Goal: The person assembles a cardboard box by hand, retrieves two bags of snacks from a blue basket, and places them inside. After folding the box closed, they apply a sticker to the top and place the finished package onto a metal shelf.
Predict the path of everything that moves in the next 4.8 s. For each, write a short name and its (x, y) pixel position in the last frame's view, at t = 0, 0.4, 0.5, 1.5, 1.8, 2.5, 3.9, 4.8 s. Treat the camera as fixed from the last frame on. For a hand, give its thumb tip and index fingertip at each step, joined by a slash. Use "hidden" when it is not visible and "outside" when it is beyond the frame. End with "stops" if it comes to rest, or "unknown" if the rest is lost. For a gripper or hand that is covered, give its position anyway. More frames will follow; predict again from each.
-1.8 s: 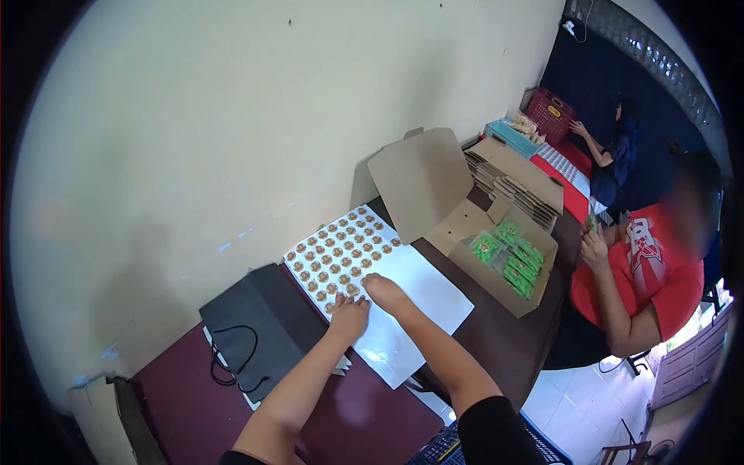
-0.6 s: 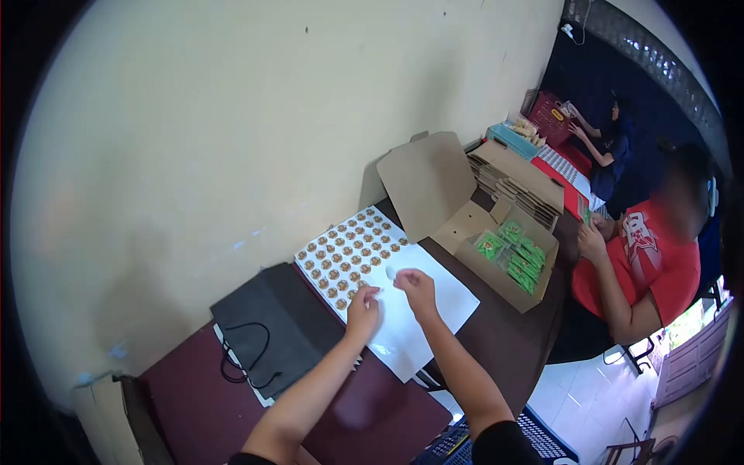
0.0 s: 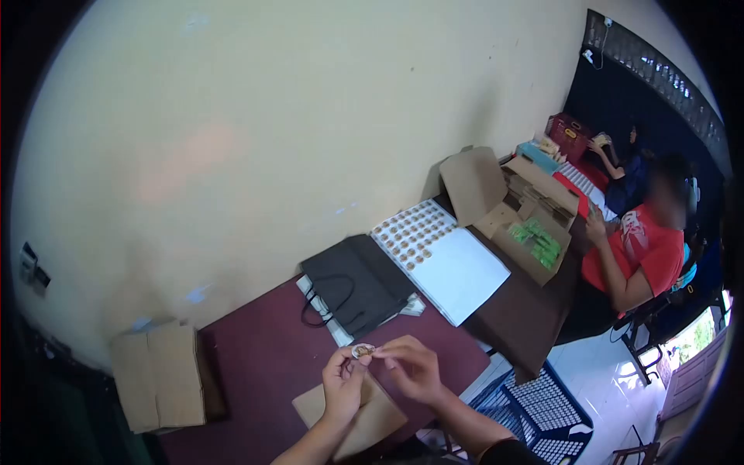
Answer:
round printed sticker: (362, 351) (294, 459) outside outside (331, 398) (352, 407) stops
left hand: (368, 356)/(366, 350) outside/(295, 464) outside outside (272, 463)/(270, 461) (353, 436)/(345, 415) (350, 435)/(343, 416) (349, 435)/(339, 420)
right hand: (388, 363)/(380, 354) (303, 463)/(301, 462) outside outside (334, 401)/(336, 399) (350, 407)/(360, 405) (352, 404)/(362, 378) (352, 413)/(343, 400)

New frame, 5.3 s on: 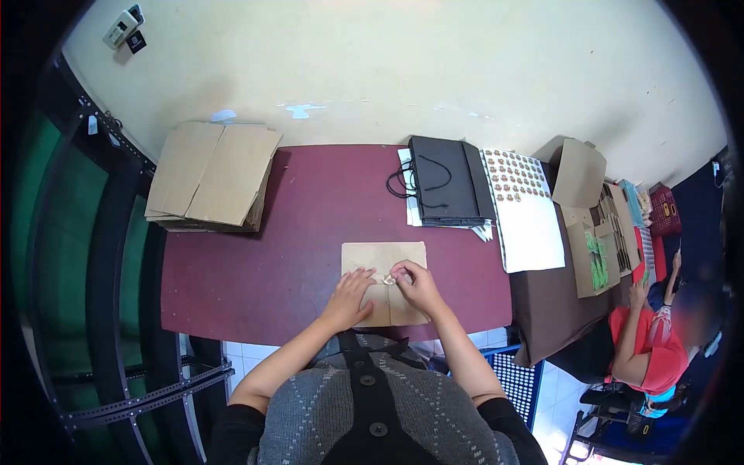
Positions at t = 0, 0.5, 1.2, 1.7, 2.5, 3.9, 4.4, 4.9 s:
round printed sticker: (388, 279) (386, 276) (385, 282) (385, 281) (382, 280) (207, 322) hidden hidden
small closed cardboard box: (385, 284) (385, 284) (385, 284) (385, 284) (385, 284) (183, 322) hidden hidden
left hand: (374, 302)/(374, 282) (383, 275)/(382, 276) (374, 282)/(377, 273) (369, 287)/(377, 284) (372, 294)/(384, 288) (173, 413)/(133, 335) unknown
right hand: (396, 275)/(395, 274) (395, 277)/(395, 274) (392, 280)/(397, 283) (392, 283)/(404, 289) (387, 280)/(407, 256) (324, 397)/(324, 285) (204, 464)/(78, 386) unknown

